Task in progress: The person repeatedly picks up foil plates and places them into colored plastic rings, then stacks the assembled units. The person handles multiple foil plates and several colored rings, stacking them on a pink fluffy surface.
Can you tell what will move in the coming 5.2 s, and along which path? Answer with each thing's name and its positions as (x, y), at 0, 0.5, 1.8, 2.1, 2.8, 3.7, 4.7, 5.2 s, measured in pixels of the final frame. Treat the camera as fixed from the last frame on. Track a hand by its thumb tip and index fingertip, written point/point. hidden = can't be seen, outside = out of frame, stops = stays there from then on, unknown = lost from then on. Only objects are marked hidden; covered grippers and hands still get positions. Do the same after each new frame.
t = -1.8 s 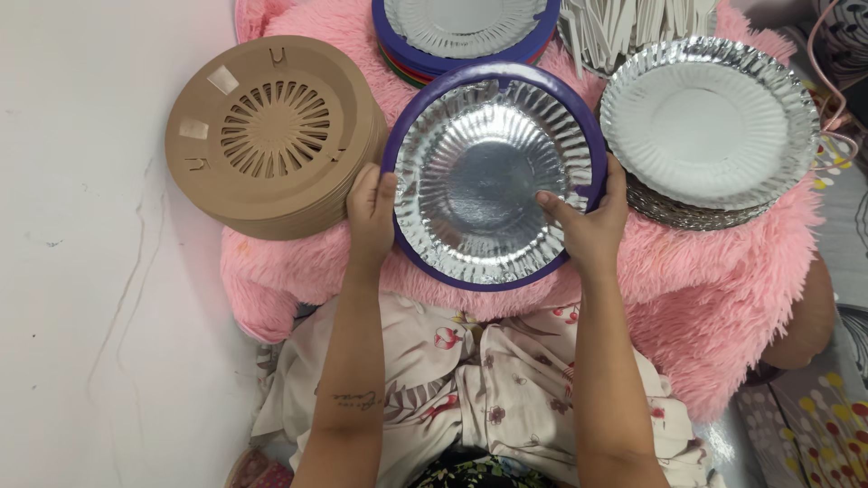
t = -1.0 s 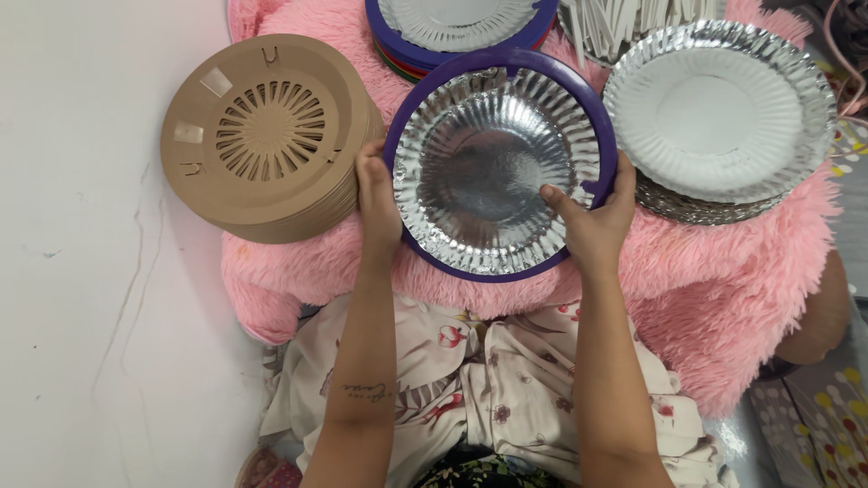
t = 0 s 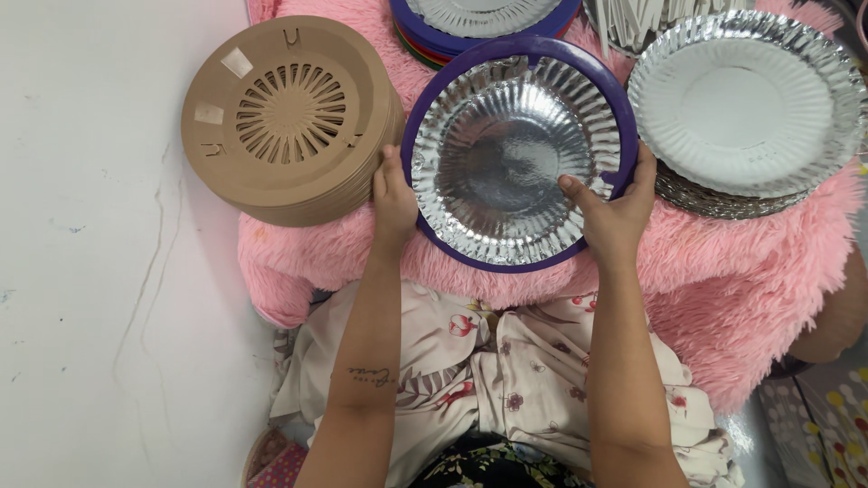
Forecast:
left hand: (389, 150)/(422, 148) (381, 152)/(431, 139) (410, 151)/(425, 138) (409, 155)/(421, 134) (408, 154)/(422, 142) (412, 146)/(422, 134) (422, 166)/(430, 144) (395, 150)/(423, 136)

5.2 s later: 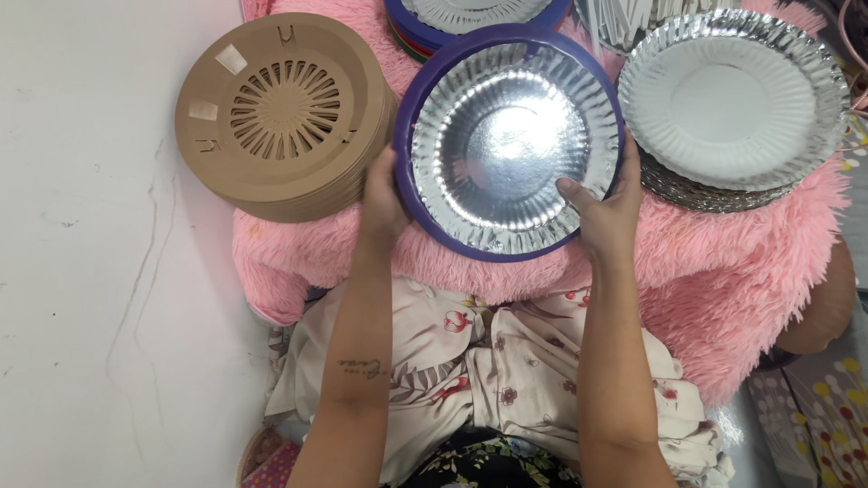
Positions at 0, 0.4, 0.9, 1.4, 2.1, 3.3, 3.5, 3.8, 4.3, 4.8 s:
purple plastic plate holder: (509, 142) (500, 218) (514, 139) (511, 128) (507, 134) (502, 142) stops
silver foil plate with wide base: (514, 149) (504, 220) (514, 137) (517, 128) (513, 129) (506, 143) stops
left hand: (388, 147)/(416, 133) (412, 168)/(432, 143) (414, 153)/(411, 138) (405, 150)/(419, 138) (396, 154)/(421, 146) (417, 160)/(410, 130) (401, 143)/(412, 138) (405, 131)/(415, 141) (403, 137)/(414, 136) (383, 128)/(412, 135)
right hand: (558, 184)/(616, 128) (560, 209)/(580, 129) (585, 165)/(634, 131) (587, 152)/(624, 124) (583, 151)/(619, 122) (575, 157)/(618, 120) stops

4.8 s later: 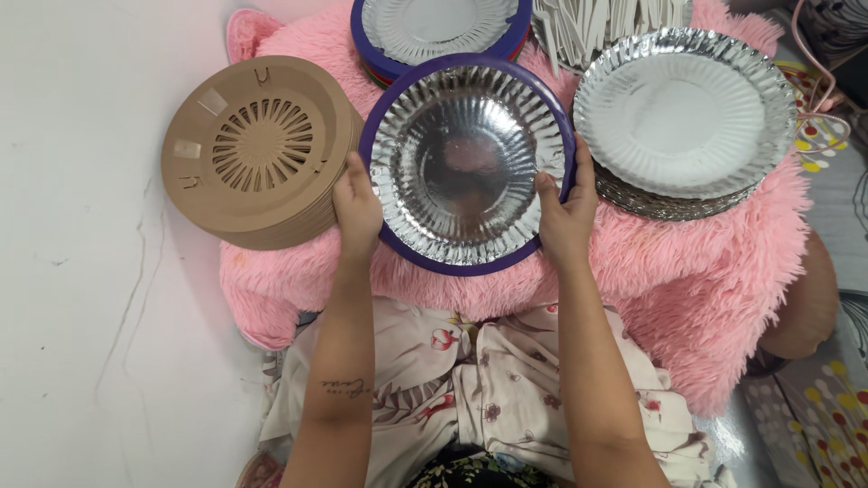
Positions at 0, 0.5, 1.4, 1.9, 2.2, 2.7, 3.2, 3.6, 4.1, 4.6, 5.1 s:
purple plastic plate holder: (467, 164) (460, 166) (424, 182) (228, 159) (246, 156) (232, 149) stops
silver foil plate with wide base: (467, 165) (469, 167) (510, 143) (741, 123) (692, 120) stops
blue plastic plate holder: (441, 19) (441, 19) (441, 19) (441, 19) (441, 19) (441, 19) (435, 7) (438, 2) (452, 158) (456, 185) (466, 180)
silver foil plate with deep ridges: (439, 16) (439, 16) (439, 16) (439, 16) (439, 16) (439, 16) (433, 4) outside (449, 155) (455, 187) (463, 186)
left hand: (354, 157)/(383, 162) (353, 169)/(380, 181) (319, 194)/(336, 183) (183, 202)/(166, 194) (217, 216)/(160, 213) (432, 119)/(434, 68) (450, 86)/(448, 62) (445, 73)/(443, 55) (362, 164)/(372, 159) (363, 190)/(368, 154) (373, 185)/(383, 177)
right hand: (540, 174)/(575, 133) (538, 173)/(576, 132) (589, 178)/(613, 157) (767, 196)/(858, 174) (727, 186)/(812, 173) (492, 197)/(496, 181) (490, 193)/(496, 177) (491, 194)/(495, 179) (585, 172)/(566, 146) (565, 195)/(558, 154) (576, 167)/(581, 141)

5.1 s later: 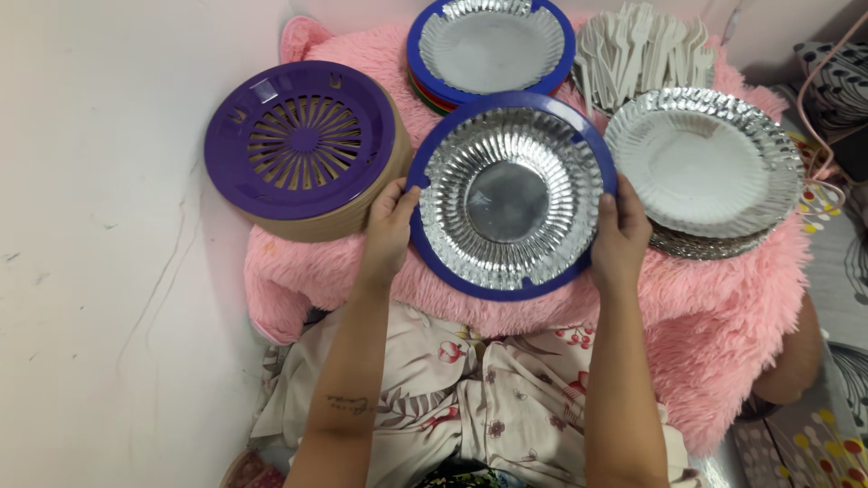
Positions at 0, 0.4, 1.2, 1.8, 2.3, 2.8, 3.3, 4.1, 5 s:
blue plastic plate holder: (511, 195) (511, 197) (511, 197) (512, 199) (509, 246) (519, 230) (512, 191) stops
silver foil plate with deep ridges: (510, 199) (511, 201) (508, 199) (510, 202) (507, 250) (515, 234) (511, 194) stops
left hand: (415, 191)/(425, 185) (420, 191)/(435, 180) (421, 178)/(426, 188) (417, 185)/(429, 183) (418, 195)/(436, 163) (450, 185)/(453, 169) (419, 179)/(427, 173) (413, 183)/(424, 166) (418, 182)/(429, 188)
right hand: (605, 197)/(611, 175) (605, 196)/(613, 171) (599, 199)/(612, 174) (598, 200)/(611, 175) (564, 225)/(582, 181) (591, 222)/(594, 183) (565, 217)/(603, 185) (566, 216)/(601, 185) (566, 217)/(603, 178)

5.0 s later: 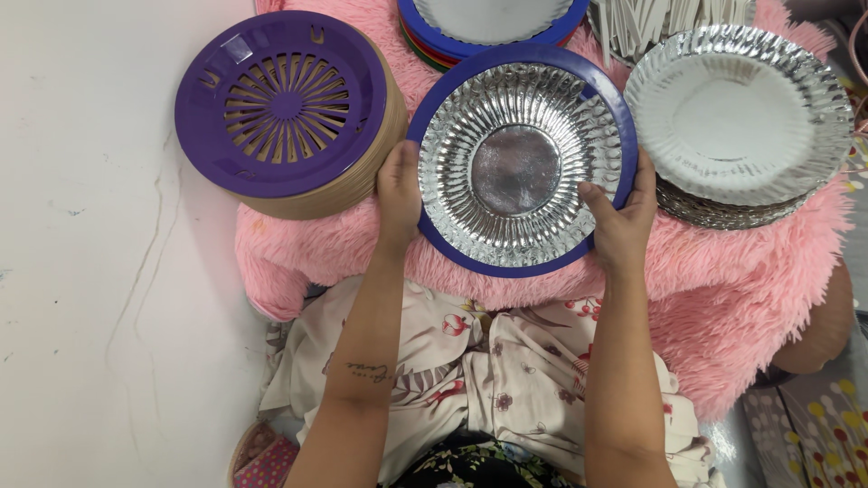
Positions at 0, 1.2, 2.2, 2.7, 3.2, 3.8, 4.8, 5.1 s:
blue plastic plate holder: (522, 160) (509, 138) (516, 148) (514, 150) (515, 149) (517, 148) (504, 158) (508, 154)
silver foil plate with deep ridges: (518, 167) (509, 141) (520, 154) (516, 157) stops
left hand: (415, 146)/(428, 153) (418, 179)/(406, 136) (408, 164)/(427, 143) (422, 157)/(423, 132) (422, 144)/(429, 141) (409, 148)/(425, 135) (402, 177)/(405, 127) (422, 169)/(416, 129)
right hand: (580, 185)/(623, 140) (640, 188)/(621, 148) (586, 171)/(606, 156) (585, 172)/(609, 154) (584, 174)/(611, 155) (586, 175)/(612, 155) (596, 189)/(606, 154) (576, 195)/(603, 144)

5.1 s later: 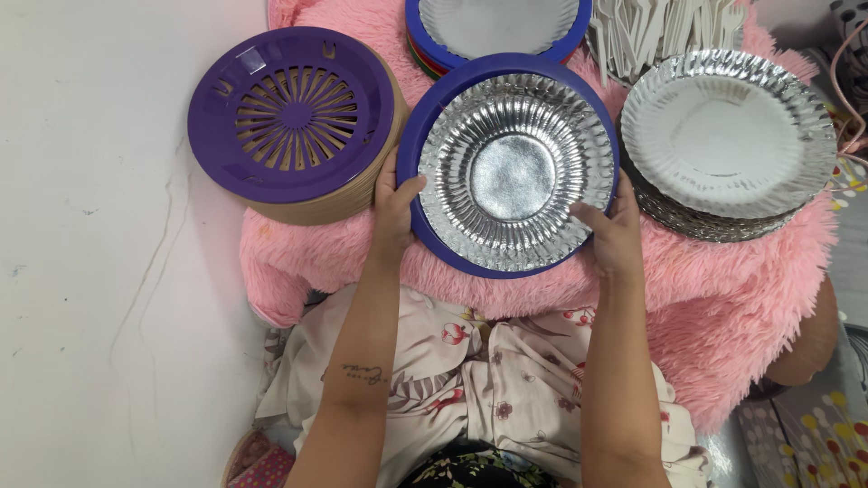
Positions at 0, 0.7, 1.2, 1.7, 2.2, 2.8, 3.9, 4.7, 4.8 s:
blue plastic plate holder: (507, 165) (498, 165) (503, 166) (467, 150) (290, 111) (301, 101) stops
silver foil plate with deep ridges: (514, 174) (682, 131) (737, 136) stops
blue plastic plate holder: (498, 11) (498, 11) (498, 11) (498, 11) (498, 11) (498, 11) outside (564, 81) (544, 142)
silver foil plate with deep ridges: (498, 9) (498, 9) (498, 9) (498, 9) (498, 9) (498, 9) outside (572, 68) (551, 133)
left hand: (424, 179)/(418, 140) (412, 165)/(411, 139) (414, 166)/(415, 141) (336, 167)/(347, 154) (241, 165)/(184, 153) (498, 93)/(482, 52) (501, 77)/(512, 61) (427, 145)/(433, 129) (417, 184)/(432, 165)
right hand: (573, 206)/(599, 157) (730, 219)/(756, 208) (765, 210)/(838, 202) (686, 212)/(739, 202) (536, 212)/(537, 198) (535, 216)/(539, 196) (537, 216)/(541, 193) (590, 211)/(579, 197) (641, 207)/(631, 187)

